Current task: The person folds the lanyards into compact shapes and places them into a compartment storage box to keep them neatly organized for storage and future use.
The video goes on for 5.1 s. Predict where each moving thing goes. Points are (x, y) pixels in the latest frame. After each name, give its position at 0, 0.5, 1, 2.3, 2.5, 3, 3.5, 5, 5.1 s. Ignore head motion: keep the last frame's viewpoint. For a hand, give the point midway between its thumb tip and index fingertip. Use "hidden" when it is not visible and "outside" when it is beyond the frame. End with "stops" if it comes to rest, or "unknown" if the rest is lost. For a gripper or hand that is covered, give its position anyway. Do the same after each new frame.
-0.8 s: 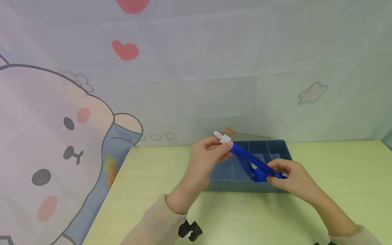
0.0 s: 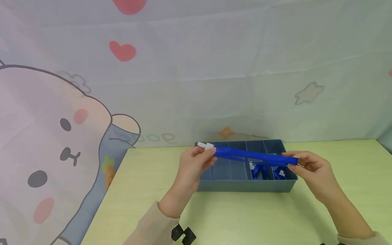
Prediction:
blue lanyard with white clip: hidden (254, 161) (255, 173) (252, 170) (252, 169) (251, 168) (252, 170) (252, 166) (253, 167)

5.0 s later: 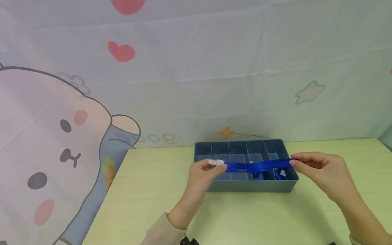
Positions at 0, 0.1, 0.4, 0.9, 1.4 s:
blue lanyard with white clip: (253, 167) (253, 167) (252, 165) (254, 157) (256, 149)
left hand: (222, 164) (223, 164) (229, 162) (239, 156) (249, 149)
right hand: (284, 159) (283, 159) (275, 158) (268, 152) (256, 147)

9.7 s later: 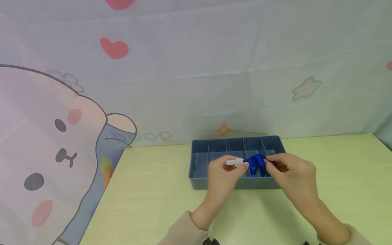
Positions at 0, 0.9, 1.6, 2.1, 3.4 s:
left hand: (242, 162) (250, 159) (250, 160) (251, 161) (244, 160)
right hand: (260, 160) (253, 156) (253, 157) (252, 160) (261, 149)

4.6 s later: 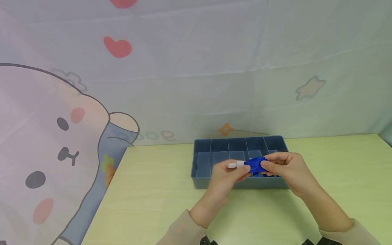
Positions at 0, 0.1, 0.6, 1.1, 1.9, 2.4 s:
blue lanyard with white clip: (253, 165) (252, 165) (249, 167) (247, 165) (242, 163) (242, 160)
left hand: (244, 164) (244, 164) (240, 165) (238, 164) (234, 159) (215, 154)
right hand: (257, 159) (257, 160) (250, 163) (249, 160) (245, 158) (244, 156)

